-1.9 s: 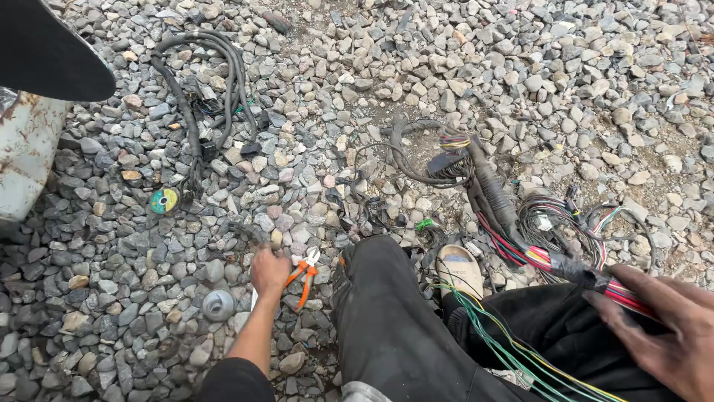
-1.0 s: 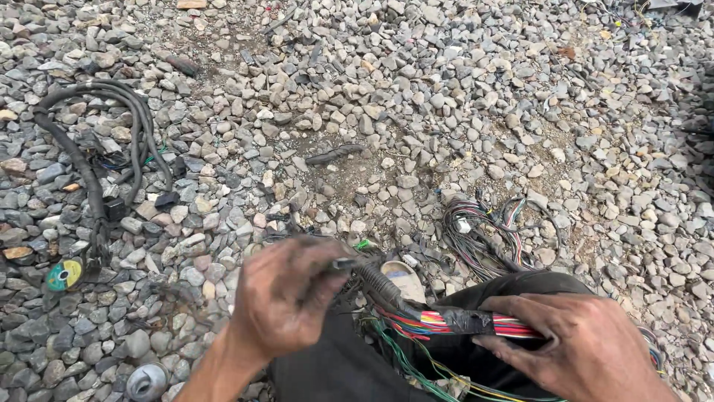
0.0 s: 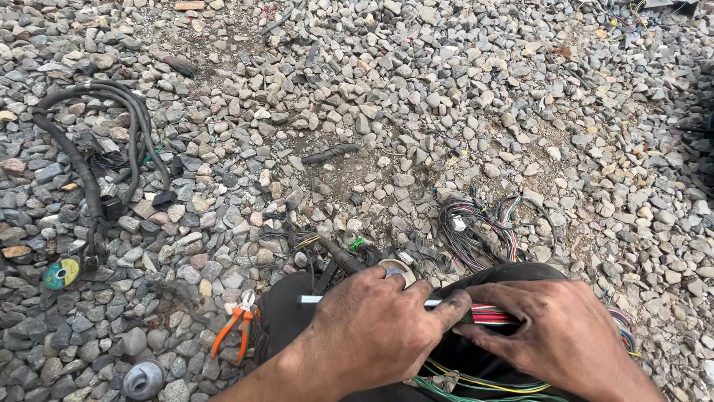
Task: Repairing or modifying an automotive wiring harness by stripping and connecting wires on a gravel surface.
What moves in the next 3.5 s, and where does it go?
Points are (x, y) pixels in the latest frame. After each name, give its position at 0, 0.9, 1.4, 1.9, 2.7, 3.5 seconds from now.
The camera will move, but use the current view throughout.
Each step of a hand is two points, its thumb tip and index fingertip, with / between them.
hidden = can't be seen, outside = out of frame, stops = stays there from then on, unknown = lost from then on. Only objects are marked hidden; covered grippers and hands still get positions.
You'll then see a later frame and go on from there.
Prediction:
multicolored wiring harness: (486, 314) (482, 312) (478, 304) (473, 307) (459, 297) (449, 279)
silver utility knife: (374, 301) (351, 297) (326, 287) (440, 270) (166, 170) (343, 254)
strip of black tape: (460, 313) (448, 313) (441, 306) (436, 314) (210, 92) (221, 278)
black corrugated wire sleeve: (346, 259) (342, 258) (351, 252) (334, 249) (374, 257) (380, 197)
left hand: (430, 330)/(460, 298) (399, 324)/(430, 295) (379, 322)/(409, 289) (454, 301)/(436, 288) (165, 169)/(170, 140) (375, 206)/(391, 204)
right hand: (469, 335)/(473, 294) (464, 332)/(470, 291) (463, 326)/(471, 288) (460, 329)/(491, 299) (479, 311)/(499, 266) (481, 289)/(478, 262)

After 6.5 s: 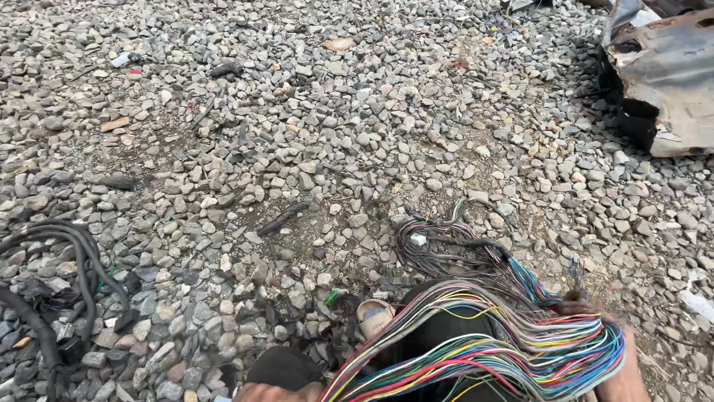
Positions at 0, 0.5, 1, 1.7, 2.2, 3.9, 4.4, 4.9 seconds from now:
multicolored wiring harness: (480, 341) outside (243, 35) (271, 168) (254, 174) (244, 188) (233, 190) (199, 195)
silver utility knife: hidden (13, 169) (40, 266) (178, 358) (180, 350) (189, 352) (191, 340) (220, 303)
right hand: (598, 315)/(594, 311) outside unknown

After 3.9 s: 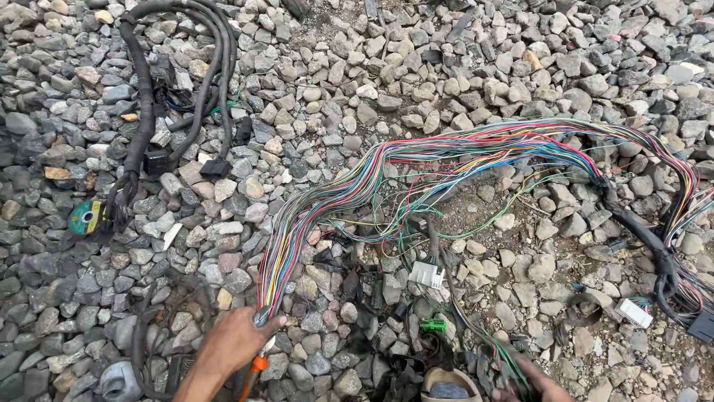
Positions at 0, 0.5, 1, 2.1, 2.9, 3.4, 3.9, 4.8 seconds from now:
multicolored wiring harness: (446, 154) (439, 160) (405, 161) (384, 170) (379, 173) (373, 178) (406, 192) (432, 209)
silver utility knife: (260, 319) (268, 323) (328, 351) (284, 303) (316, 319) (329, 339) (271, 323) outside
black corrugated wire sleeve: hidden hidden outside (368, 369) outside outside outside outside
left hand: (284, 319)/(256, 332) (286, 336)/(278, 335) (354, 365)/(331, 369) (298, 313)/(289, 309) (335, 333)/(349, 342) (346, 354)/(353, 361) (286, 323)/(258, 291) outside

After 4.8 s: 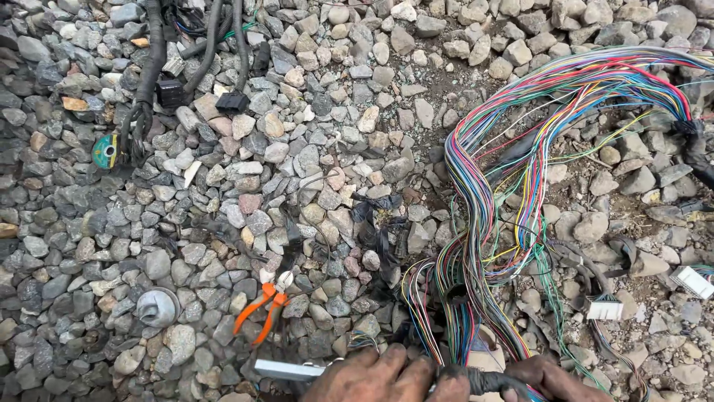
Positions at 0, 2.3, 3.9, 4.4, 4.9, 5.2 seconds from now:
multicolored wiring harness: (480, 140) (478, 139) (478, 139) (465, 131) (467, 136) (463, 130)
silver utility knife: (307, 372) (288, 362) (280, 374) (306, 396) (390, 388) (399, 387)
black corrugated wire sleeve: (482, 382) (469, 388) (452, 401) (442, 387) (450, 391) (456, 389)
left hand: (430, 401)/(450, 375) (421, 393)/(422, 373) (388, 401)/(409, 383) (409, 386)/(388, 363) (436, 386)/(413, 358) (442, 384)/(415, 346)
right hand: (511, 386)/(515, 374) (504, 394)/(485, 355) unknown

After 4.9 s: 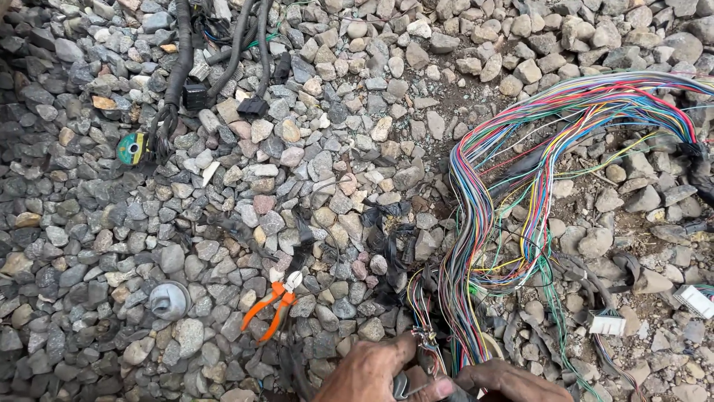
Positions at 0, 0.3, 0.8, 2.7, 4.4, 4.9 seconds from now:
multicolored wiring harness: (480, 145) (476, 140) (479, 140) (493, 146) (498, 133) (498, 132)
silver utility knife: (398, 386) (406, 386) (417, 389) (421, 385) hidden hidden
black corrugated wire sleeve: (455, 394) (461, 392) (449, 379) (476, 393) (491, 383) (534, 382)
left hand: (444, 385)/(420, 359) (449, 384)/(422, 348) (459, 388)/(457, 372) (471, 392)/(464, 376) unknown
right hand: outside/(475, 388) (469, 389)/(469, 377) (477, 378)/(474, 378) outside/(475, 395) (507, 361)/(499, 361) (560, 359)/(551, 353)

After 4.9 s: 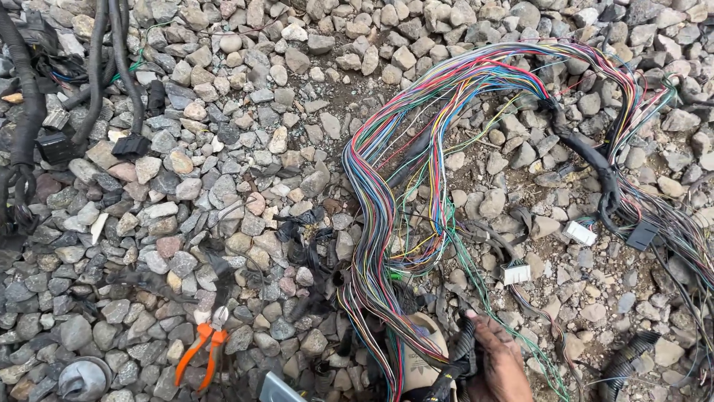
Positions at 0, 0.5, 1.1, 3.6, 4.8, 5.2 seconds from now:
multicolored wiring harness: (385, 123) (384, 127) (372, 138) (363, 152) (381, 140) (383, 138)
silver utility knife: hidden (343, 399) (243, 349) outside hidden hidden
black corrugated wire sleeve: (464, 346) (567, 364) (514, 367) stops
right hand: (480, 320)/(471, 317) (585, 345)/(583, 342) (411, 357)/(407, 327) unknown

